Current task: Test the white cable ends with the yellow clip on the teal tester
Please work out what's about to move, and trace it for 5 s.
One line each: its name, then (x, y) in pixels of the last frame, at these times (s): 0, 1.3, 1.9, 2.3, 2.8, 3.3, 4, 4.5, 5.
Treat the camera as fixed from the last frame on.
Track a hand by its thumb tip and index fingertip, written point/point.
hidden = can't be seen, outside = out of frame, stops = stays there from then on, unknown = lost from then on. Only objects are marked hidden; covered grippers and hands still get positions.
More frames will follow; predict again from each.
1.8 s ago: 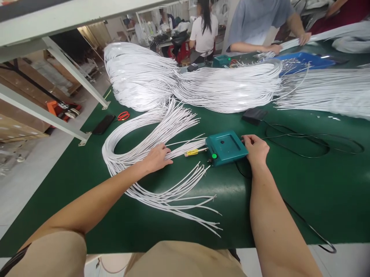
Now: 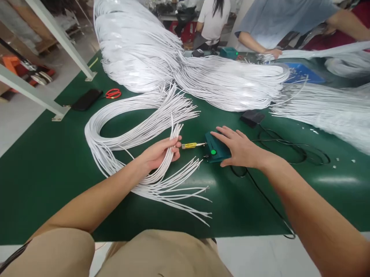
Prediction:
bunch of white cables: (166, 162) (162, 156) (164, 157) (163, 156) (164, 156) (164, 158) (164, 157) (162, 152) (162, 153)
yellow test clip: (190, 145) hidden hidden hidden (175, 132) (177, 133) (179, 130) stops
left hand: (180, 139)/(181, 138) (176, 137)/(171, 138) (177, 141)/(173, 139) (176, 138)/(175, 132) (176, 138)/(177, 131) (176, 137)/(177, 131) (175, 138)/(176, 133) (174, 134)/(175, 128) (174, 136)/(175, 134)
right hand: (219, 162)/(211, 132) (174, 130)/(175, 134) (176, 127)/(176, 136) (177, 129)/(176, 134) (181, 133)/(181, 134) (190, 133)/(188, 137) (200, 127)/(203, 119) (190, 132)/(187, 128) (166, 153)/(169, 158)

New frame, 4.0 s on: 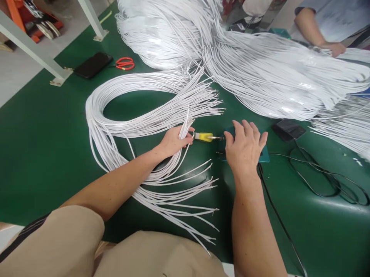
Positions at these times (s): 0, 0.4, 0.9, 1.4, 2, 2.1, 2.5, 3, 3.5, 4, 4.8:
left hand: (193, 139)/(194, 132) (195, 136)/(196, 126) (194, 138)/(194, 134) (197, 150)/(191, 140) (199, 148)/(190, 139) (199, 149)/(191, 140) (199, 146)/(195, 137) (199, 144)/(199, 134) (196, 139)/(195, 131) (195, 142)/(195, 132) (195, 137)/(192, 126)
right hand: (229, 132)/(234, 121) (219, 139)/(215, 132) (180, 157)/(181, 162) (195, 139)/(197, 141) (205, 132)/(202, 144) (206, 130)/(200, 142) (204, 134)/(201, 143) (201, 140)/(197, 147) (214, 138)/(210, 137) (212, 136)/(209, 135) (184, 154)/(180, 157)

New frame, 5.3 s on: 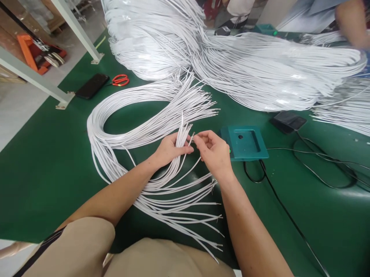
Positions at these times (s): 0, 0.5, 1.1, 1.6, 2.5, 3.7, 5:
left hand: (194, 150)/(191, 141) (194, 146)/(185, 141) (194, 147)/(185, 143) (194, 145)/(195, 131) (193, 145)/(191, 134) (194, 150)/(187, 135) (194, 149)/(188, 135)
right hand: (194, 137)/(195, 140) (195, 137)/(192, 140) (196, 134)/(192, 140) (197, 138)/(193, 142) (211, 138)/(205, 142) (195, 138)/(193, 136) (199, 134)/(196, 142)

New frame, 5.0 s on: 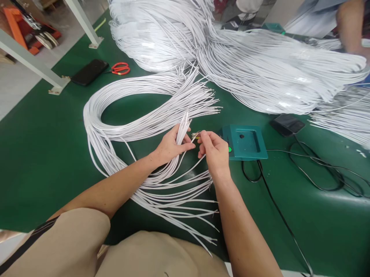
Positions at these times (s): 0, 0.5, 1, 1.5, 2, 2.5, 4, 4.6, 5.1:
left hand: (195, 146)/(189, 131) (195, 147)/(189, 132) (196, 144)/(192, 130) (195, 142)/(197, 131) (193, 141)/(192, 130) (193, 141)/(191, 132) (193, 144)/(193, 135) (196, 146)/(188, 143) (198, 150)/(191, 143)
right hand: (202, 131)/(198, 139) (197, 136)/(195, 136) (206, 131)/(199, 130) (200, 137)/(197, 138) (211, 137)/(205, 137) (211, 134)/(206, 137) (194, 149)/(192, 155) (196, 136)/(196, 138) (203, 131)/(197, 137)

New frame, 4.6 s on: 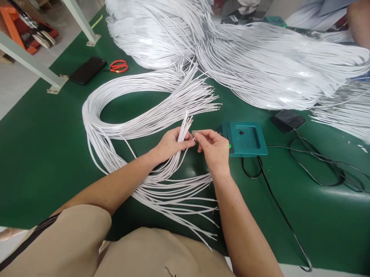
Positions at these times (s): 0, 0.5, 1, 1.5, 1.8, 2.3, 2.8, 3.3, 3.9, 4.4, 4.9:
left hand: (196, 143)/(188, 140) (197, 147)/(191, 140) (196, 143)/(192, 136) (195, 141)/(197, 131) (193, 141)/(193, 128) (193, 141)/(191, 129) (192, 141)/(192, 130) (191, 139)/(190, 129) (195, 145)/(193, 136) (195, 142)/(188, 139) (196, 140)/(188, 138)
right hand: (196, 132)/(196, 134) (202, 127)/(197, 134) (202, 130)/(196, 134) (198, 137)/(195, 141) (209, 134)/(206, 130) (209, 135)/(205, 131) (217, 129)/(218, 118) (201, 138)/(198, 134) (197, 134)/(196, 135) (190, 135)/(193, 133) (198, 132)/(195, 132)

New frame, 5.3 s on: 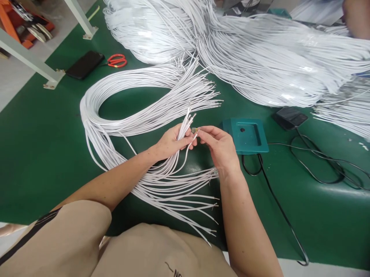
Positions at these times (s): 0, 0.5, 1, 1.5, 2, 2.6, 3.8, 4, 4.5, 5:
left hand: (197, 137)/(188, 136) (196, 137)/(186, 134) (194, 139)/(198, 131) (196, 138)/(199, 129) (194, 137)/(194, 124) (195, 138)/(195, 124) (194, 137)/(195, 128) (194, 137)/(195, 126) (193, 137)/(194, 125) (192, 135)/(192, 124)
right hand: (198, 131)/(198, 130) (203, 127)/(200, 130) (196, 136)/(198, 138) (198, 133)/(194, 137) (208, 126)/(204, 127) (202, 126)/(199, 128) (202, 132)/(198, 132) (201, 127)/(198, 127) (208, 134)/(204, 129) (210, 130)/(205, 130)

